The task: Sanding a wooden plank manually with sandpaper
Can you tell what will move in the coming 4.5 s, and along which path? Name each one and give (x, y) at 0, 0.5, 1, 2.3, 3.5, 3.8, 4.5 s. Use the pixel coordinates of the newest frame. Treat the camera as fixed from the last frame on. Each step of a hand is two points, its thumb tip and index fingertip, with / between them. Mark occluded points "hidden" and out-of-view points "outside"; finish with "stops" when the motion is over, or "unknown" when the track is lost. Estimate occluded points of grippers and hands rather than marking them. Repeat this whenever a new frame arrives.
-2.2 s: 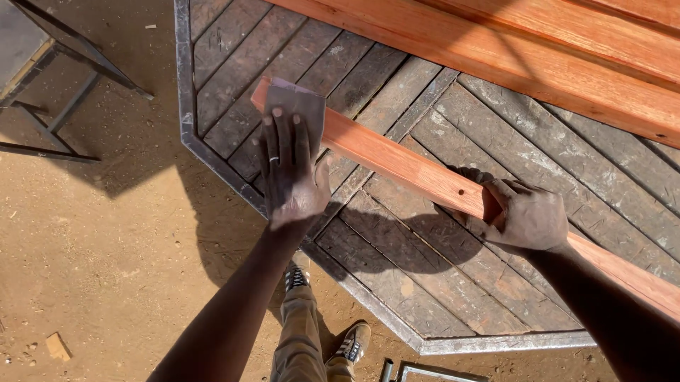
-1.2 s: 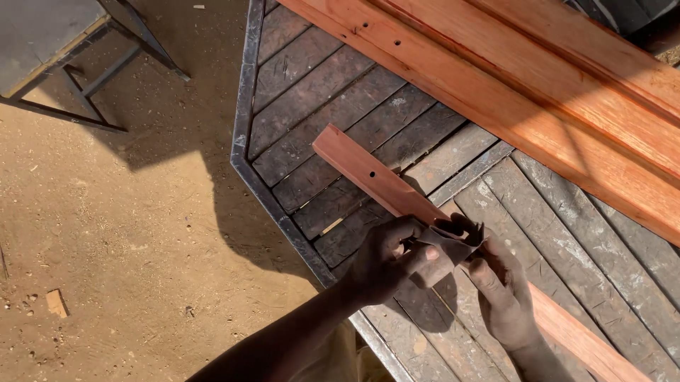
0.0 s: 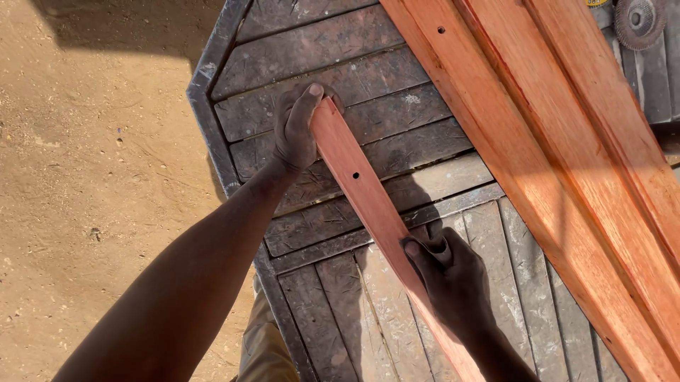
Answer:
long narrow reddish wooden plank: (404, 255) (404, 253) (404, 254) (384, 226) (404, 268) (422, 291) (417, 298)
folded sheet of sandpaper: (433, 253) (450, 300) (440, 286) (399, 240) (443, 315) (344, 148) (453, 366)
left hand: (319, 85)/(339, 111) (320, 92)/(340, 113) (323, 94)/(343, 109) (324, 95)/(341, 116) (321, 103)/(332, 123) (336, 116)/(340, 109) (274, 25)/(251, 42)
right hand: (408, 246)/(430, 261) (428, 275)/(453, 300) (416, 285)/(438, 279) (367, 249)/(408, 217) (419, 330)/(449, 275) (329, 177)/(359, 95) (446, 353)/(464, 344)

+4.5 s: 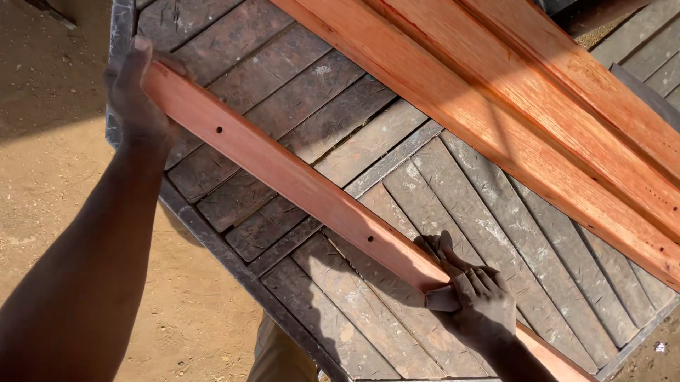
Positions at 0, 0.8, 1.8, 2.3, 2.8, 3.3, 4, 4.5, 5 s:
long narrow reddish wooden plank: (388, 249) (344, 219) (368, 235) (355, 233) (352, 233) (335, 215) (391, 289) (384, 277) (376, 263)
folded sheet of sandpaper: (444, 298) (340, 262) (326, 247) (312, 223) (304, 227) (270, 212) (439, 321) (439, 311) (431, 317)
left hand: (150, 44)/(139, 67) (113, 3)/(104, 35) (111, 52)/(109, 63) (108, 41)/(115, 69) (113, 9)/(101, 63) (103, 34)/(105, 60) (112, 51)/(89, 54) unknown
right hand: (435, 290)/(448, 276) (342, 231)/(339, 213) (332, 211)/(354, 201) (317, 183)/(339, 197) (297, 187)/(320, 180) (256, 169)/(290, 136) (454, 294)/(475, 278) (447, 283)/(467, 253) (464, 290)/(486, 281)

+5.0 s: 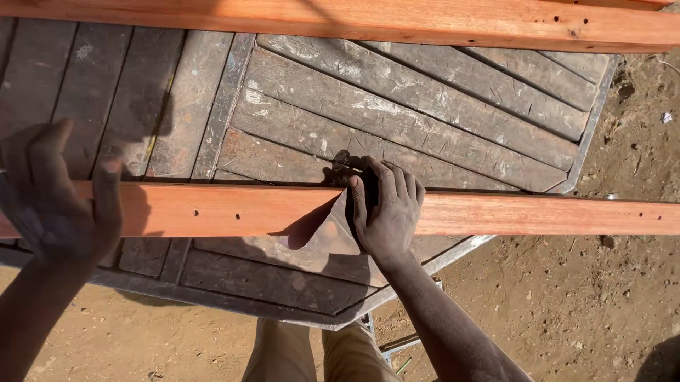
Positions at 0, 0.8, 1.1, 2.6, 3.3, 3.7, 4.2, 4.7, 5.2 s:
long narrow reddish wooden plank: (319, 210) (319, 210) (365, 195) (370, 200) (368, 208) (373, 205) stops
folded sheet of sandpaper: (331, 225) (458, 330) (606, 230) (542, 215) (530, 217) (587, 239) (551, 229) (578, 215) (598, 221)
left hand: (112, 149)/(69, 108) (439, 316)/(449, 285) (303, 181)/(283, 149) (280, 176)/(263, 146) (281, 178)/(269, 145) (280, 177)/(269, 145) (273, 177)/(264, 145) (277, 176)/(267, 144) (273, 177)/(264, 149)
right hand: (350, 180)/(366, 159) (460, 306)/(472, 321) (610, 244)/(619, 225) (574, 198)/(564, 185) (550, 253)/(536, 216) (621, 259)/(609, 264) (532, 248)/(546, 217) (581, 236)/(584, 212) (590, 239)/(606, 218)

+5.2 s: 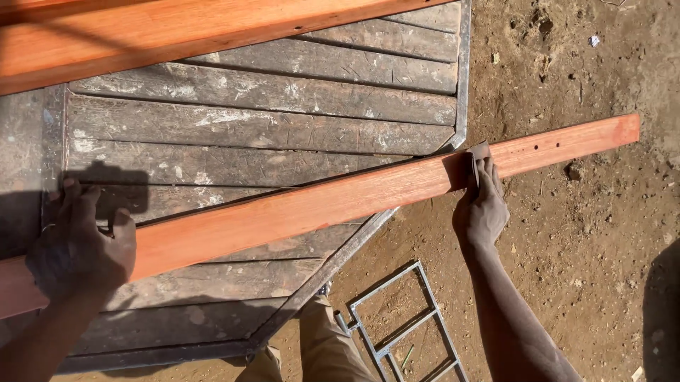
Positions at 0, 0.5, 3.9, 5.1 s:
long narrow reddish wooden plank: (313, 206) (304, 211) (341, 196) (162, 262)
folded sheet of sandpaper: (476, 164) (440, 161) (445, 178) (62, 278)
left hand: (119, 215)/(99, 190) (117, 219)/(97, 196) (123, 209)/(142, 207) (25, 373)/outside
right hand: (474, 184)/(483, 159) (433, 188)/(439, 152) (445, 208)/(442, 175) (84, 281)/(79, 290)

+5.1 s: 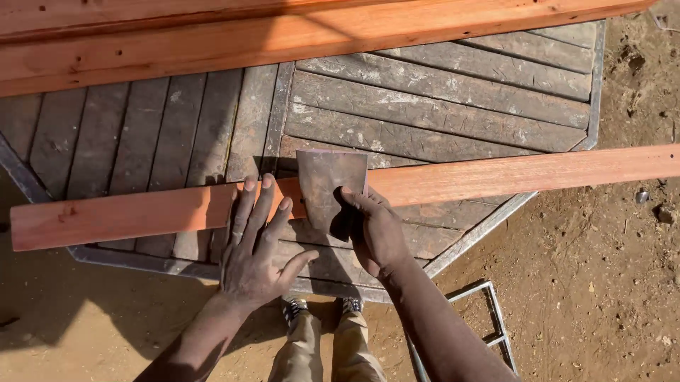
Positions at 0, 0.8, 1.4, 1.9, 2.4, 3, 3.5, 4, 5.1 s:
long narrow reddish wooden plank: (409, 186) (371, 193) (406, 184) (337, 189) (259, 199) (248, 199) (241, 201) (252, 199) (249, 200)
folded sheet of sandpaper: (331, 189) (427, 179) (374, 198) (106, 224) (96, 217) (42, 204) (119, 231) (73, 236) (78, 235)
left hand: (319, 246)/(291, 198) (430, 199)/(434, 159) (382, 203)/(375, 180) (128, 237)/(100, 211) (121, 228)/(78, 206) (75, 230)/(35, 188) (145, 240)/(114, 219) (90, 244)/(68, 226) (110, 234)/(69, 225)
right hand: (344, 194)/(342, 199) (492, 140)/(493, 144) (494, 136)/(496, 142) (367, 212)/(354, 164) (259, 230)/(256, 176) (249, 228)/(243, 177) (243, 228)/(235, 176) (256, 225)/(247, 175) (256, 222)/(244, 177)

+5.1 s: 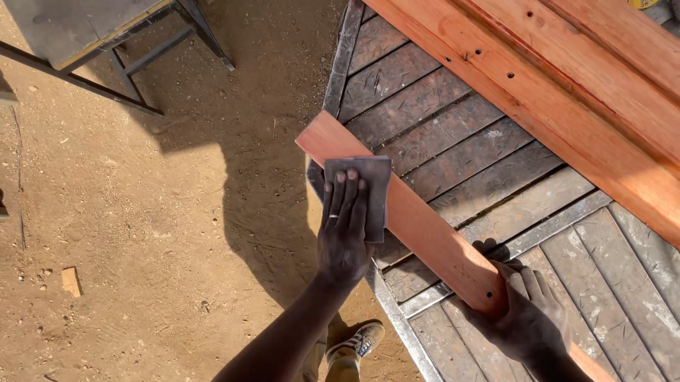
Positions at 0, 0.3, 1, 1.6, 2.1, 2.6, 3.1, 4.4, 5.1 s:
folded sheet of sandpaper: (359, 195) (348, 144) (426, 225) (330, 161) (320, 142) (344, 171) (417, 232) (307, 133) (441, 238)
left hand: (379, 217)/(363, 183) (364, 165)/(356, 132) (409, 239)/(423, 212) (334, 179)/(330, 151) (342, 163)/(317, 137) (357, 193)/(344, 167) (434, 251)/(417, 218) (308, 180)/(301, 132) (419, 244)/(445, 229)
right hand: (462, 303)/(491, 261) (459, 299)/(492, 249) (458, 305)/(494, 263) (456, 307)/(494, 264) (463, 314)/(495, 269) (476, 301)/(496, 269) (478, 304)/(499, 267) (469, 313)/(502, 270) (468, 310)/(502, 271)

